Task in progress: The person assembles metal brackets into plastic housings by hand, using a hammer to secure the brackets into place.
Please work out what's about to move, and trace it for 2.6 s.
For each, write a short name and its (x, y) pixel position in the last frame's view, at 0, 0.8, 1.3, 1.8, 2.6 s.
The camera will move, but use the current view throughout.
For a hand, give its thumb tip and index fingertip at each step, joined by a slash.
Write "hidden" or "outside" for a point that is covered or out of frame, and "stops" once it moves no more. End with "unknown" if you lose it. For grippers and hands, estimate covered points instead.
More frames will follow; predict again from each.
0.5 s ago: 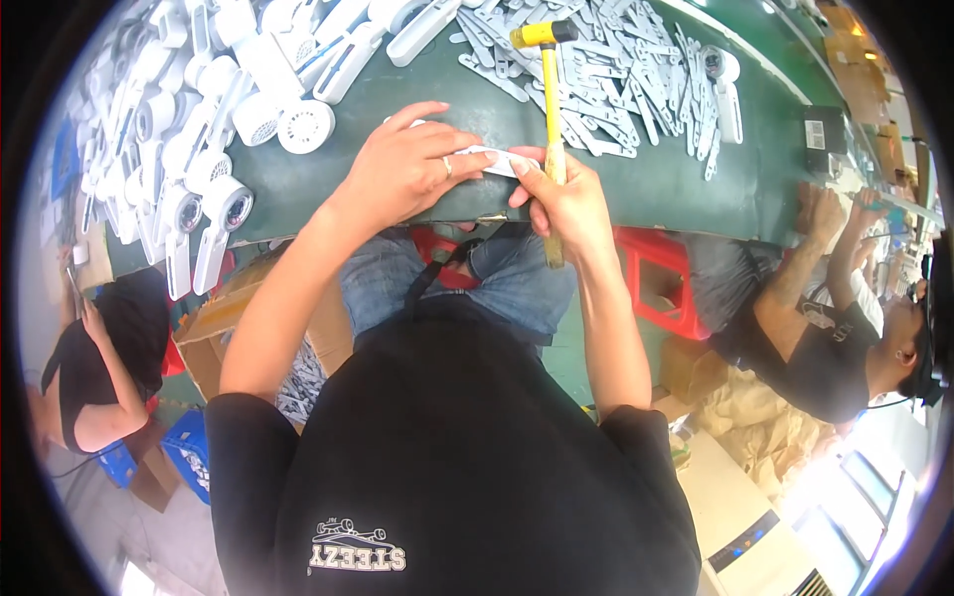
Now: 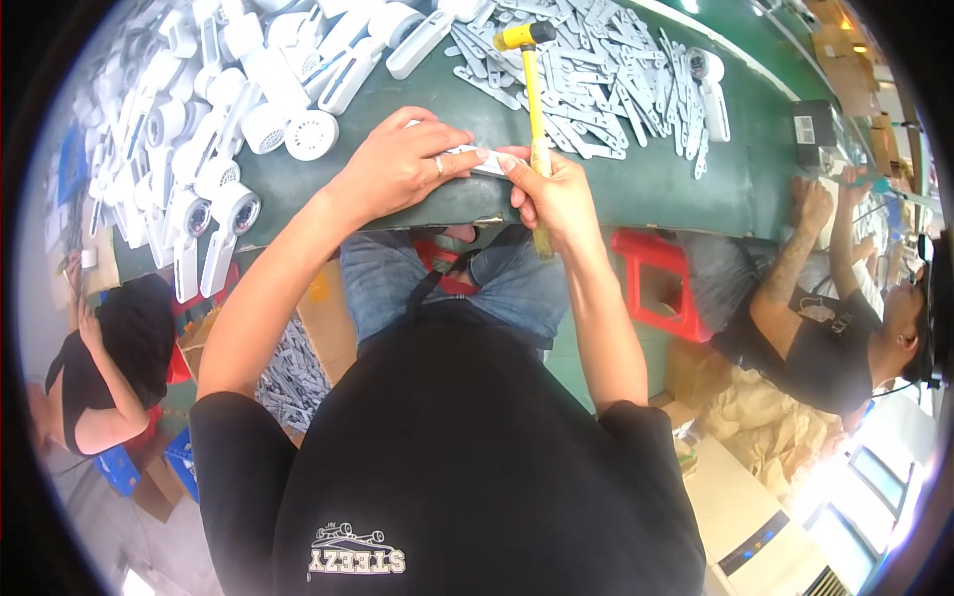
yellow-handled mallet: (534, 112) (566, 206) (566, 211) (543, 208) (549, 190)
white plastic fan housing: (467, 155) (471, 154) (472, 155) (470, 152) (491, 155)
left hand: (457, 171)/(480, 154) (465, 165)/(483, 153) (463, 164)/(481, 155) (458, 162)/(487, 144) (458, 189)/(465, 169)
right hand: (502, 158)/(500, 157) (566, 282)/(575, 236) (551, 283)/(562, 238) (554, 279)/(565, 235) (551, 271)/(560, 223)

